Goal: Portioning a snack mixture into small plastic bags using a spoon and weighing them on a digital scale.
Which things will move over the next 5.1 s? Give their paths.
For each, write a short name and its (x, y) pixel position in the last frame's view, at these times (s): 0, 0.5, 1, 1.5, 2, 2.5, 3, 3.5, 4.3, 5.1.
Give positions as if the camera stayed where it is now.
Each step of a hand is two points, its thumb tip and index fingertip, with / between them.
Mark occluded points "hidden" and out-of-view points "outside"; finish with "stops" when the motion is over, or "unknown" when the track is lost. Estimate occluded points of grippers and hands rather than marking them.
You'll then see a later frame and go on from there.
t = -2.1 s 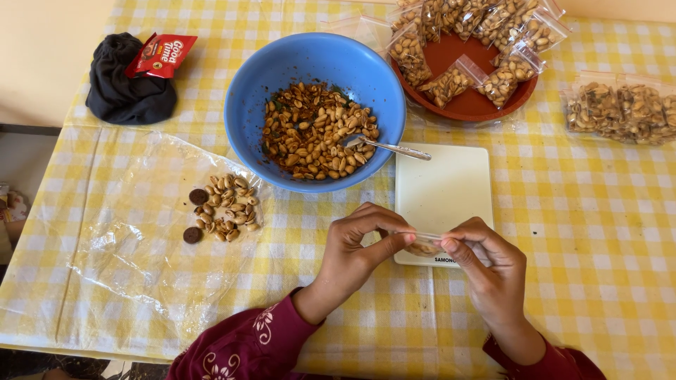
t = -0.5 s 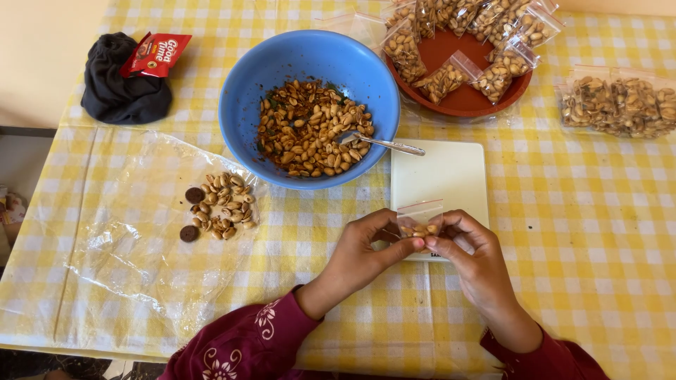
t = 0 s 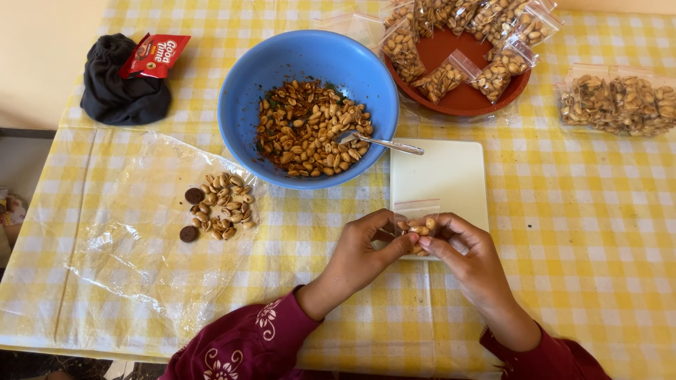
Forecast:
small zip bag of peanuts: (418, 229) (415, 217) (412, 214) (417, 218) (409, 214) (413, 223) (416, 225) (424, 225) (421, 214) (421, 218)
left hand: (417, 239)/(410, 235) (415, 244)/(407, 216) (416, 246)/(408, 204) (415, 248)/(408, 203) (406, 239)/(399, 201) (413, 249)/(404, 203) (410, 250)/(402, 200) (414, 246)/(401, 194) (414, 242)/(409, 214) (413, 237)/(411, 228)
right hand: (423, 240)/(418, 231) (431, 231)/(422, 214) (425, 244)/(421, 222) (426, 245)/(426, 225) (429, 237)/(430, 213) (432, 236)/(433, 211) (419, 247)/(415, 224) (427, 241)/(426, 217) (424, 237)/(425, 222) (421, 242)/(415, 227)

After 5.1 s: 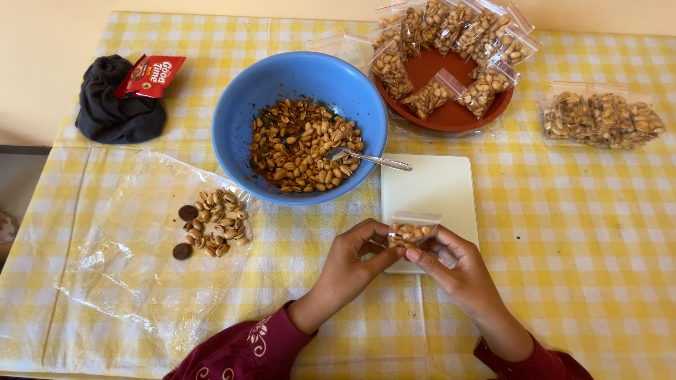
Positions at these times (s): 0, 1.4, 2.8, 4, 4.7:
small zip bag of peanuts: (411, 232) (406, 248) hidden hidden hidden
small zip bag of peanuts: (485, 91) (485, 91) (485, 91) (486, 91) (418, 240)
left hand: (403, 250)/(401, 242) (406, 249)/(402, 241) (404, 255)/(400, 264) (400, 258)/(393, 268) (417, 285)/(387, 218)
right hand: (411, 255)/(406, 241) (414, 249)/(407, 238) (460, 118)/(462, 111) (506, 76)/(516, 67) (447, 232)/(436, 224)

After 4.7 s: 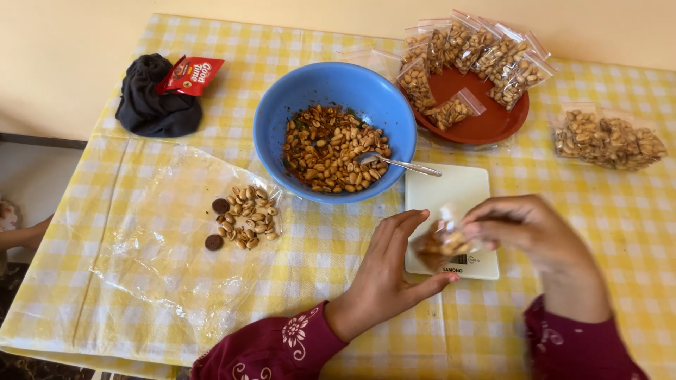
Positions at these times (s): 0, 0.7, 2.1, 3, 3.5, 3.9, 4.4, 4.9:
small zip bag of peanuts: (444, 242) (424, 241) (407, 233) (412, 226) (462, 187) (457, 204) stops
left hand: (454, 279)/(427, 216) (442, 260)/(429, 207) (415, 239)/(413, 254) (426, 242)/(428, 251) (421, 237)/(421, 238) (421, 232)/(419, 238) (419, 230)/(417, 244) (422, 230)/(419, 244)
right hand: (474, 235)/(463, 227) (442, 242)/(438, 220) (428, 239)/(430, 230) (438, 241)/(433, 245) (479, 206)/(477, 204) (502, 200)/(505, 199) (518, 189)/(520, 192) (468, 220)/(466, 199)

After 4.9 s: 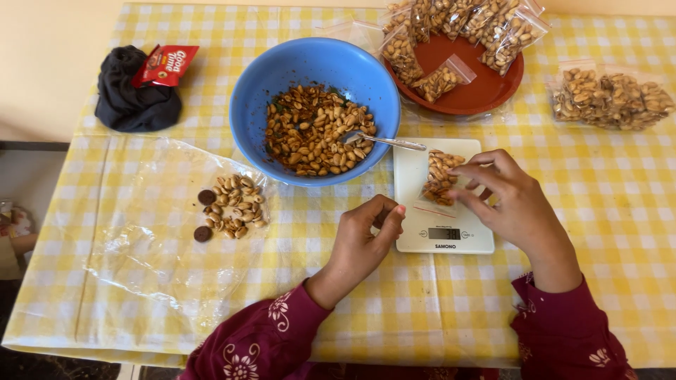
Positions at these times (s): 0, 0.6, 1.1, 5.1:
small zip bag of peanuts: (441, 179) (440, 180) (441, 186) (409, 218)
left hand: (401, 210)/(400, 224) (403, 211)/(404, 222) (414, 221)/(409, 213) (403, 218)/(400, 224)
right hand: (453, 196)/(450, 175) (425, 215)/(430, 182) (429, 201)/(436, 184) outside/(566, 301)

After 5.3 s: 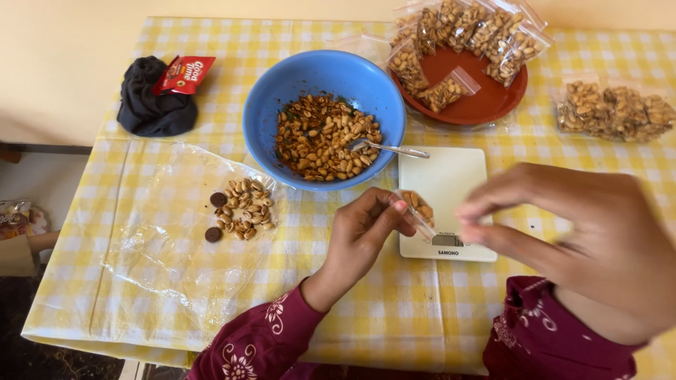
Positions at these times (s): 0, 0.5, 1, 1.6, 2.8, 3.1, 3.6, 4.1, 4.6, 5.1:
small zip bag of peanuts: (416, 212) (403, 157) (411, 153) (409, 142) (412, 129) (407, 132) (351, 115) (326, 114) (332, 114) (336, 118)
metal spoon: (387, 148) (387, 148) (387, 148) (387, 148) (387, 148) (387, 148) (387, 148) (388, 128) (404, 89) (386, 107)
left hand: (402, 205)/(403, 212) (406, 133)/(396, 156) (411, 131)/(403, 154) (400, 130)/(408, 145) (439, 158)/(417, 91) (432, 150)/(420, 113) (375, 129)/(354, 111) (344, 125)/(318, 120) (349, 128)/(322, 122) (350, 136)/(331, 118)
right hand: (470, 248)/(468, 215) (420, 164)/(431, 133) (417, 149)/(432, 120) (412, 143)/(422, 115) (434, 110)/(444, 110) (427, 135)/(427, 118) (410, 130)/(413, 121) (421, 110)/(418, 100) (464, 71)/(460, 55) (430, 89)/(418, 67)

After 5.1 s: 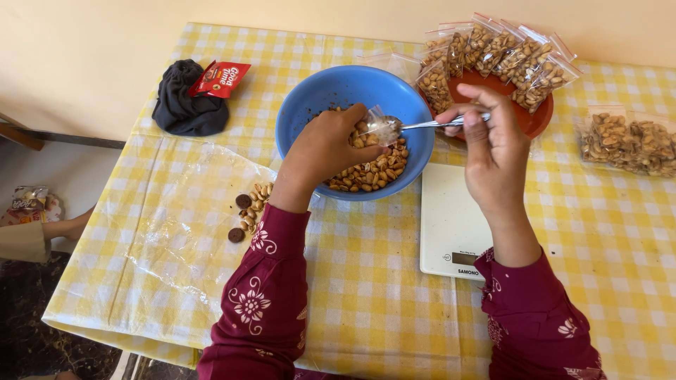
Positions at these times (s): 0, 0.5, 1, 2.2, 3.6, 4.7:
right hand: (473, 111)/(460, 89) (468, 111)/(460, 92) (485, 105)/(479, 88) (473, 111)/(468, 98) stops

